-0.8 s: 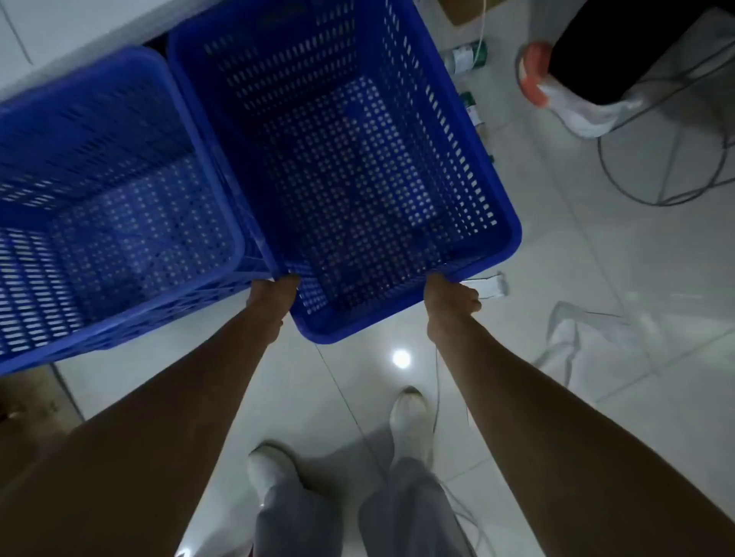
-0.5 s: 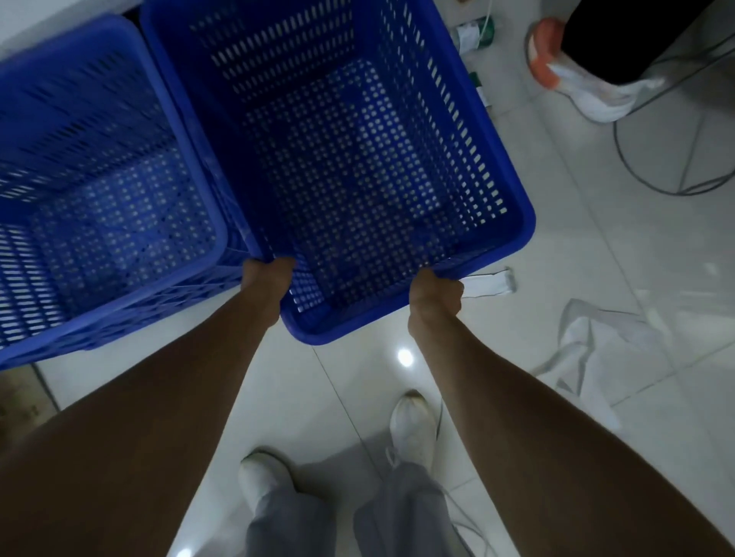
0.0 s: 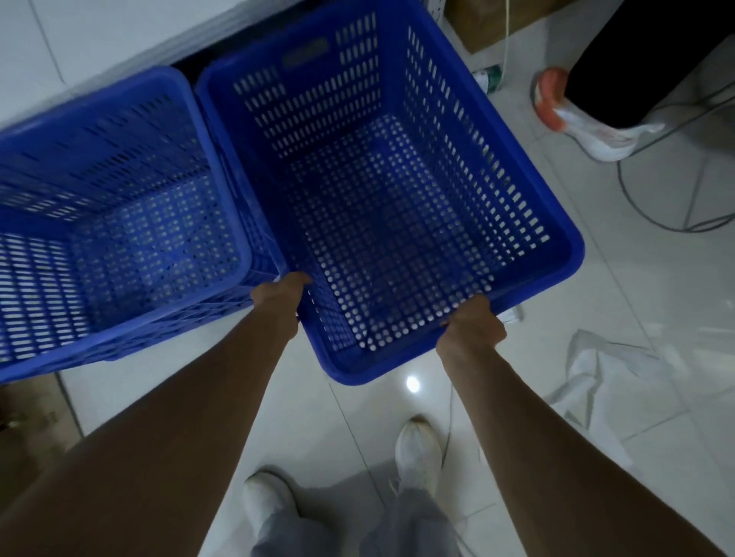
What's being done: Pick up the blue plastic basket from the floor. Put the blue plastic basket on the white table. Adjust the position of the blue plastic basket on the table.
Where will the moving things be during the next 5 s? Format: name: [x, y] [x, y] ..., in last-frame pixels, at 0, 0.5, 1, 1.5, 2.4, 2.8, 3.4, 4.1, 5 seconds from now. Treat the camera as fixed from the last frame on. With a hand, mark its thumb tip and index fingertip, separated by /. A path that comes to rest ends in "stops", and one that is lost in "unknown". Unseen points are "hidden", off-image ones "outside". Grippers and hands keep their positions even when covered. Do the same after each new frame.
blue plastic basket: [388, 195] [431, 243] [448, 263] [498, 224] outside outside outside outside outside
left hand: [313, 278]/[293, 285] [322, 282]/[301, 287] [311, 290]/[295, 291] [306, 262]/[290, 266] outside outside outside outside outside
right hand: [470, 297]/[471, 308] [534, 337]/[525, 353] [573, 341]/[564, 368] [709, 341]/[662, 375] outside/[706, 240] [196, 110]/[278, 239] outside outside/[59, 167] outside

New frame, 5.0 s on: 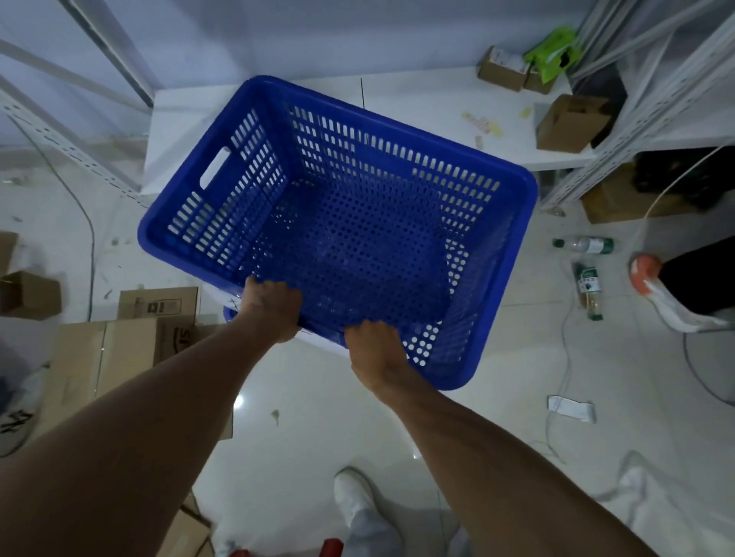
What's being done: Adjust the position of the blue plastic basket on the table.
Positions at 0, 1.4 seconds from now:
blue plastic basket: [347, 232] [316, 205]
left hand: [296, 319]/[287, 309] [284, 291]/[298, 290]
right hand: [365, 348]/[359, 345] [411, 296]/[396, 295]

